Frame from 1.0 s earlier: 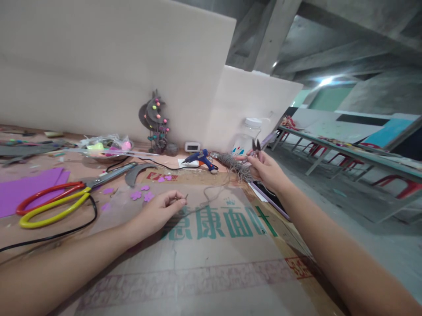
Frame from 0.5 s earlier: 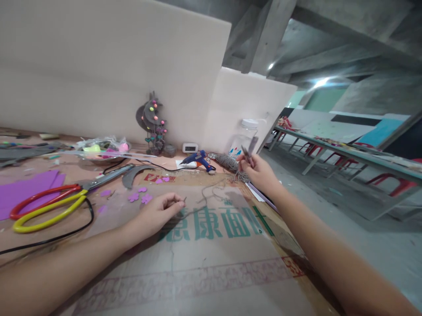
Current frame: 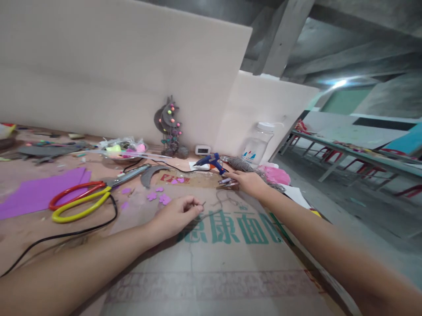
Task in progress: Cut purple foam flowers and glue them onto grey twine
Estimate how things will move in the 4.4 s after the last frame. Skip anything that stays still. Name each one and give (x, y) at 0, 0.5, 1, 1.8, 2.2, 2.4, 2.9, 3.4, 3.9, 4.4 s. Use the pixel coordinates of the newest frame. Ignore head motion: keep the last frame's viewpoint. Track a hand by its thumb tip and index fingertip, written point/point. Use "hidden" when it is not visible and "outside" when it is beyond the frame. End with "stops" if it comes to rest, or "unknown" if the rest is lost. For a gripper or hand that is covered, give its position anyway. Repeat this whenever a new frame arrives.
small thread snips: (228, 180) (220, 176) (132, 180) (215, 195) (208, 200) (206, 202) (206, 204) (206, 202) (206, 202) (224, 200)
lavender pen: (226, 185) (218, 180) (121, 177) (133, 192) stops
short piece of grey twine: (203, 204) (203, 205) (202, 203) (201, 200) (198, 198) (199, 200) (200, 202) (202, 199) (200, 204) (191, 196)
left hand: (202, 208)/(200, 212) (202, 208)/(202, 213) (201, 211)/(204, 214) (201, 202)/(198, 211) (199, 200)/(198, 206) (200, 201)/(197, 208) (200, 204)/(198, 210) (202, 212)/(204, 206) (205, 218)/(199, 220) (199, 213)/(203, 193)
right hand: (234, 185)/(225, 175) (226, 178)/(220, 172) (151, 175)/(136, 171) (220, 198)/(213, 196) (216, 203)/(209, 199) (213, 205)/(206, 201) (212, 206)/(205, 202) (214, 204)/(206, 202) (213, 205)/(205, 202) (211, 204)/(209, 197)

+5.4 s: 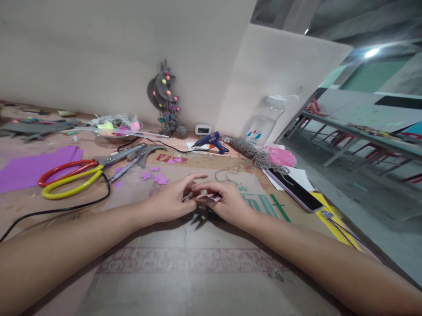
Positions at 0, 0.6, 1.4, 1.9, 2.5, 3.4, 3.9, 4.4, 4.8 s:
small thread snips: (210, 197) (213, 195) outside (211, 181) (206, 186) (207, 187) (218, 177) (220, 170) (225, 172)
short piece of grey twine: hidden (196, 190) (196, 173) (196, 173) (198, 183) (200, 183) (197, 183) stops
left hand: (199, 201)/(208, 178) (201, 200)/(208, 179) (198, 178)/(194, 184) (198, 179)/(194, 185) (200, 186)/(196, 192) (201, 186)/(198, 192) (199, 187)/(203, 180) (193, 186)/(198, 173) (192, 181)/(196, 170)

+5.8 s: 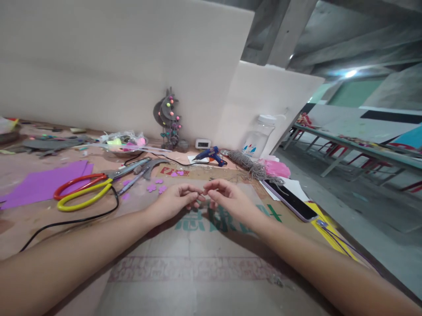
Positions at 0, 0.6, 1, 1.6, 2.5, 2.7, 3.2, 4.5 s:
lavender pen: (132, 183) (132, 183) (132, 183) (132, 183) (132, 183) (132, 183) (132, 183) (214, 209)
short piece of grey twine: (203, 194) (199, 198) (200, 200) (200, 200) (200, 200) (200, 200) (200, 200) (194, 190)
left hand: (202, 195)/(201, 195) (195, 192)/(198, 191) (164, 166)/(168, 166) (178, 174)/(180, 174) (193, 199)/(194, 201) (191, 197)/(196, 198) (137, 173)/(126, 177) (165, 193)/(168, 192)
right hand: (208, 191)/(206, 189) (206, 195)/(205, 202) (207, 195)/(199, 198) (204, 200)/(200, 204) (206, 195)/(202, 198) (208, 194)/(205, 196) (225, 180)/(223, 182) (202, 209)/(198, 199)

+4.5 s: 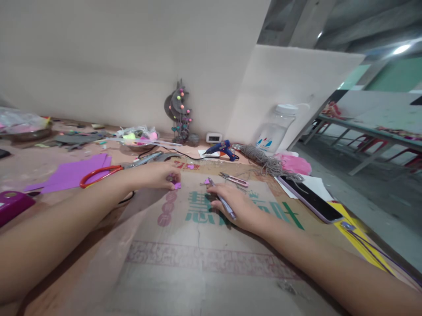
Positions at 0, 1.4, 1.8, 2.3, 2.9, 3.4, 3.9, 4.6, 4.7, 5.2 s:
lavender pen: (224, 204) (239, 194) (244, 186) (242, 194) (243, 193) (233, 189) stops
purple foam flower: (177, 185) (206, 212) (206, 214) (210, 214) (212, 212) (209, 207) (212, 214) (212, 211) stops
left hand: (175, 186)/(178, 185) (207, 210)/(208, 210) (206, 209)/(218, 212) (206, 210)/(205, 211) (211, 206)/(211, 209) (216, 213)/(211, 210) (214, 211)/(215, 211) stops
right hand: (212, 203)/(208, 193) (223, 187)/(218, 185) (230, 178)/(222, 181) (214, 196)/(225, 200) (212, 194)/(222, 198) (252, 162)/(250, 182) (257, 166)/(260, 181) (259, 160)/(258, 183) stops

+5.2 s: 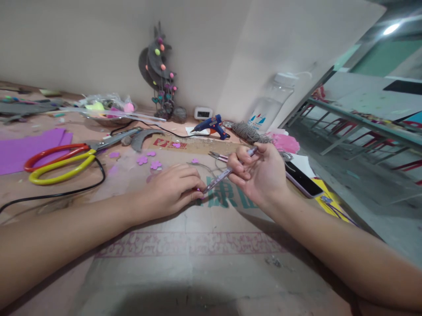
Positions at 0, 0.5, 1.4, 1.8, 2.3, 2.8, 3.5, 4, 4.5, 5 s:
lavender pen: (228, 171) (234, 152) (237, 178) (234, 178) (232, 178) (234, 175) (233, 175) (242, 170) (239, 172) (239, 172)
purple foam flower: (200, 190) (199, 194) (199, 195) (199, 195) (197, 197) (199, 194) (199, 195) (199, 200) (166, 163) (166, 162)
left hand: (205, 195)/(204, 194) (185, 187)/(190, 194) (186, 192)/(194, 198) (187, 192)/(194, 198) (187, 192)/(194, 198) (187, 192)/(194, 198) (188, 192)/(195, 198) (194, 200)/(197, 200) (155, 149)/(164, 149) (155, 167)/(156, 163)
right hand: (256, 135)/(255, 160) (255, 131)/(236, 140) (204, 176)/(216, 180) (205, 177)/(215, 181) (202, 179)/(213, 183) (207, 180)/(216, 183) (204, 177)/(214, 181) (213, 164)/(221, 170) (209, 165)/(218, 172) (209, 167)/(217, 172)

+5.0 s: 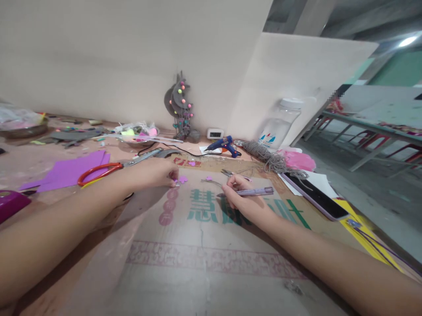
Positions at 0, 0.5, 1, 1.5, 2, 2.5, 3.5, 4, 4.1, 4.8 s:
purple foam flower: (175, 183) (193, 196) (215, 211) (213, 214) (212, 213) (213, 213) (213, 211) (196, 191) (193, 188) (193, 188)
left hand: (174, 184)/(174, 181) (212, 208)/(212, 211) (206, 209)/(208, 212) (205, 211)/(210, 213) (204, 211)/(209, 214) (204, 211)/(210, 215) (203, 211)/(206, 214) unknown
right hand: (222, 186)/(229, 190) (224, 184)/(231, 188) (223, 187)/(229, 195) (215, 196)/(227, 200) (215, 195)/(225, 201) (217, 198)/(227, 203) (220, 189)/(230, 196) (221, 186)/(229, 193) stops

